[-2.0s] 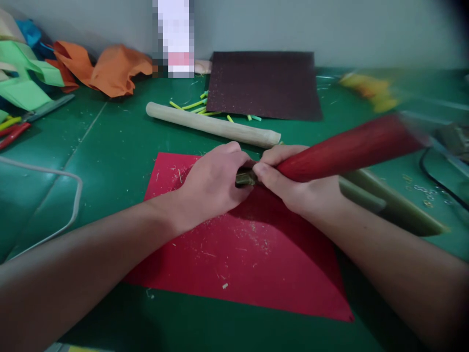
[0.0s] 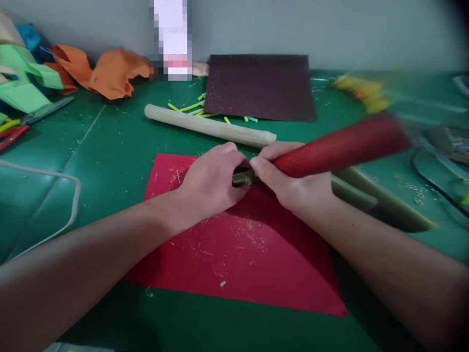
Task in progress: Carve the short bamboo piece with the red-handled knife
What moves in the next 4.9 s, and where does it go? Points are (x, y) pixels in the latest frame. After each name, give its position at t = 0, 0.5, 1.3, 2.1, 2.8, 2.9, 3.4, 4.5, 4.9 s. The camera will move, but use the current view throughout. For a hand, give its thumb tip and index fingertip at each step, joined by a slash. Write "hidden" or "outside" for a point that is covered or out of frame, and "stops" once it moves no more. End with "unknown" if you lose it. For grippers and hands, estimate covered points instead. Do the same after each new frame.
red-handled carving knife: (337, 148) (317, 160) (327, 156) (321, 157) (330, 147) (326, 152) (337, 145) (322, 156) (336, 144)
right hand: (250, 157)/(264, 171) (244, 175)/(258, 189) (249, 165)/(260, 178) (246, 170)/(259, 183) (247, 169)/(266, 184) (246, 171)/(263, 184) (248, 165)/(265, 180) (247, 168)/(261, 180) (249, 165)/(266, 180)

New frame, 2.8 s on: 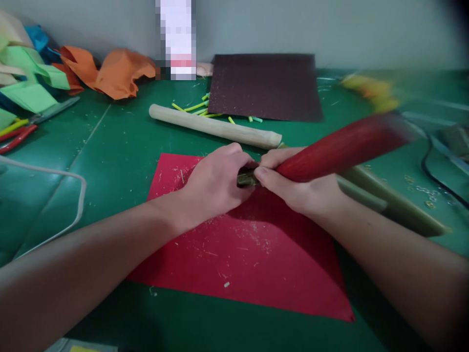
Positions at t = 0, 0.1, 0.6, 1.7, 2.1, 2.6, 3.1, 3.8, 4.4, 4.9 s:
red-handled carving knife: (340, 149) (335, 153) (347, 146) (331, 157) (346, 145) (358, 147) (335, 151) (340, 150) (346, 143) (363, 143)
right hand: (252, 170)/(271, 185) (251, 172)/(268, 185) (253, 166)/(271, 181) (253, 169)/(266, 181) (254, 166)/(272, 181) (260, 158)/(271, 172) (252, 172)/(268, 186) (251, 170)/(271, 183) (256, 164)/(271, 179) (262, 156)/(273, 169)

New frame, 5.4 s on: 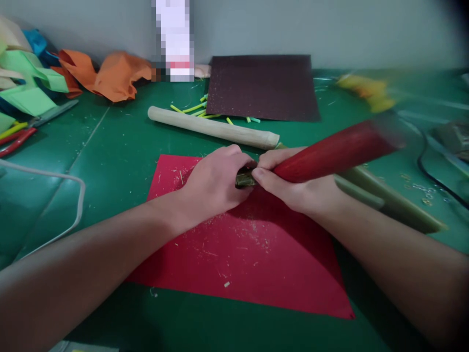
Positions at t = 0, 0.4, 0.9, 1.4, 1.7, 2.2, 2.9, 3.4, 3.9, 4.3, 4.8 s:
red-handled carving knife: (333, 153) (346, 136) (336, 145) (325, 158) (351, 135) (333, 151) (328, 160) (331, 161) (347, 145) (355, 153) (337, 151)
right hand: (250, 172)/(269, 186) (259, 157)/(271, 170) (257, 161)/(269, 171) (250, 176)/(266, 189) (260, 155)/(272, 169) (254, 166)/(268, 179) (250, 173)/(267, 185) (251, 176)/(268, 189) (254, 163)/(272, 180) (258, 158)/(269, 172) (252, 170)/(268, 184)

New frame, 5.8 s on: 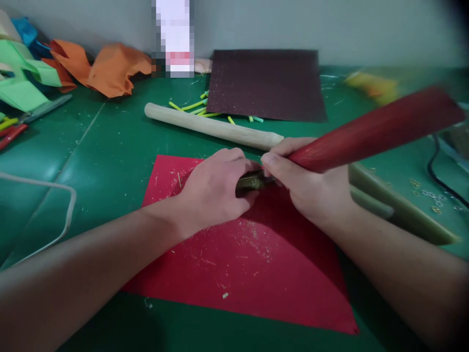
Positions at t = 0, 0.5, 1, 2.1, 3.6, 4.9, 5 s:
red-handled carving knife: (363, 135) (353, 139) (362, 137) (366, 143) (353, 161) (337, 165) (344, 161)
left hand: (250, 188)/(250, 180) (249, 187)/(269, 140) (248, 186)/(274, 146) (252, 187)/(271, 152) (252, 187)/(252, 184) (246, 187)/(247, 184) (245, 188)/(247, 183)
right hand: (262, 155)/(270, 171) (258, 157)/(269, 167) (258, 158)/(272, 174) (262, 159)/(273, 174) (254, 172)/(269, 189) (248, 180)/(264, 192) (251, 174)/(265, 187)

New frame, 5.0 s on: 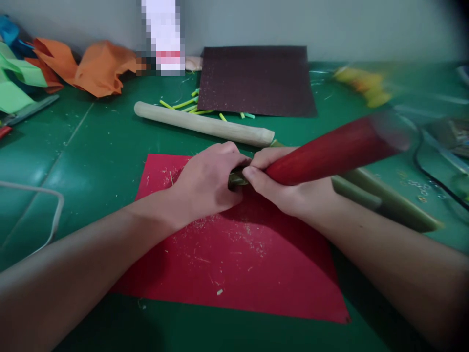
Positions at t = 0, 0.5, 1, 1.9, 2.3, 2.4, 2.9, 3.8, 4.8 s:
red-handled carving knife: (330, 153) (326, 154) (342, 141) (331, 145) (350, 133) (344, 139) (356, 136) (333, 148) (327, 157)
right hand: (242, 169)/(256, 181) (242, 173)/(257, 188) (245, 165)/(264, 181) (246, 168)/(262, 183) (252, 155)/(264, 170) (248, 161)/(262, 178) (252, 154)/(262, 169) (242, 171)/(260, 184) (241, 174)/(256, 185)

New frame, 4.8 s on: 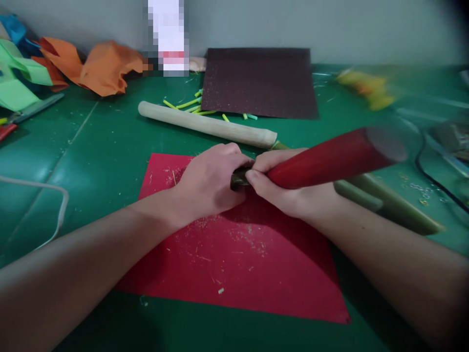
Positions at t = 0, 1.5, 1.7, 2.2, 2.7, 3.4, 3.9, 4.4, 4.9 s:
red-handled carving knife: (330, 159) (360, 141) (347, 144) (359, 139) (339, 147) (336, 148) (339, 151) (351, 140) (360, 135)
right hand: (244, 175)/(259, 186) (255, 156)/(265, 172) (252, 162)/(266, 180) (254, 157)/(265, 173) (246, 164)/(263, 177) (246, 167)/(261, 178) (246, 171)/(265, 186) (249, 160)/(267, 177) (256, 155)/(267, 172)

